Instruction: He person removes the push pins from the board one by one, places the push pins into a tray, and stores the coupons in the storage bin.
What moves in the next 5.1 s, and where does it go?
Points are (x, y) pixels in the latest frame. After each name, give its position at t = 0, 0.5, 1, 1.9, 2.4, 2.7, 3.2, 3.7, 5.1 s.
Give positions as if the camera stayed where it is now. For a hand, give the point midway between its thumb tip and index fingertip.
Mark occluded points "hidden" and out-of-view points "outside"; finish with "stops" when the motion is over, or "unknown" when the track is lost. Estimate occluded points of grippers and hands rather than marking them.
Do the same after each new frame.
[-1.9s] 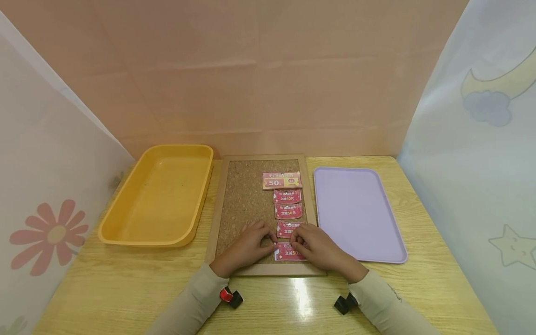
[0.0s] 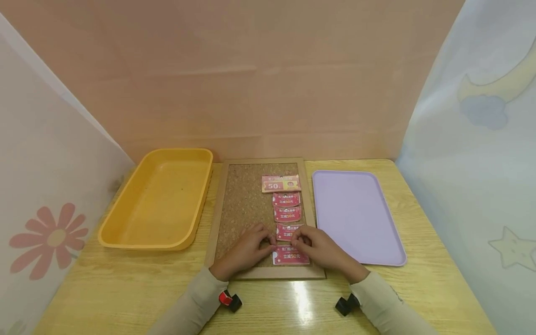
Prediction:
pink coupon: (291, 256) (288, 249) (284, 236) (230, 198) (206, 188) (194, 186) (189, 187) (186, 190) (184, 194)
small metal push pin: (292, 244) (298, 236) (309, 226) (321, 218) (324, 217) (325, 216) (327, 218) stops
left hand: (279, 251) (276, 245) (266, 232) (212, 199) (186, 193) (175, 192) (169, 195) (167, 198) (168, 199)
right hand: (297, 246) (302, 239) (315, 227) (328, 218) (330, 217) (332, 216) (333, 218) stops

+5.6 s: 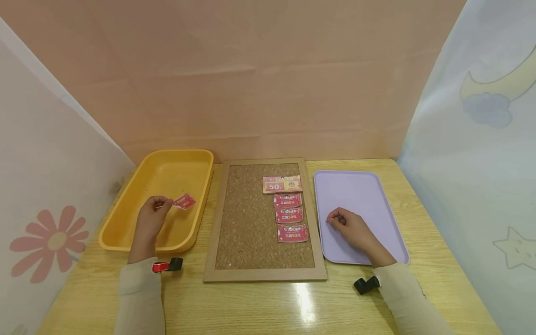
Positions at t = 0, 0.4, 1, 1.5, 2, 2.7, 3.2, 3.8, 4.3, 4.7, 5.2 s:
left hand: (169, 201) (167, 200) (167, 200) (165, 199) (172, 191) (229, 196) (257, 197) (288, 218) (285, 225) (285, 229) (283, 229)
right hand: (335, 222) (335, 222) (338, 222) (349, 217) (345, 212) (320, 209) (303, 207) (298, 218) (297, 224) (295, 227) (294, 229)

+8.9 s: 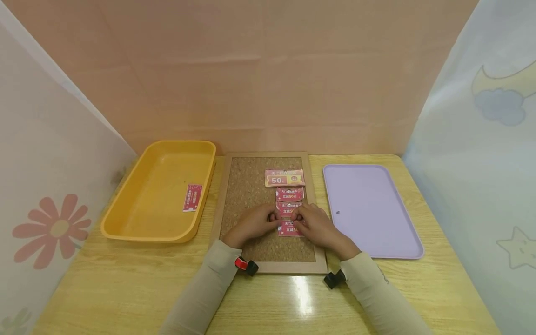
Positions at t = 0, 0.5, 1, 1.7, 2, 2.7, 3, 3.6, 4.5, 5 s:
pink coupon: (292, 229) (292, 229) (292, 229) (292, 229) (292, 229) (293, 229) (292, 229) (284, 219) (221, 192) (189, 192)
small metal push pin: (293, 221) (293, 221) (293, 221) (293, 221) (293, 220) (296, 219) (300, 215) (330, 211) (354, 216) (354, 217)
left hand: (284, 224) (284, 224) (284, 223) (283, 223) (283, 223) (283, 223) (283, 223) (275, 214) (208, 193) (173, 198)
right hand: (298, 224) (297, 223) (298, 223) (298, 224) (298, 223) (301, 222) (306, 216) (337, 211) (362, 218) (363, 219)

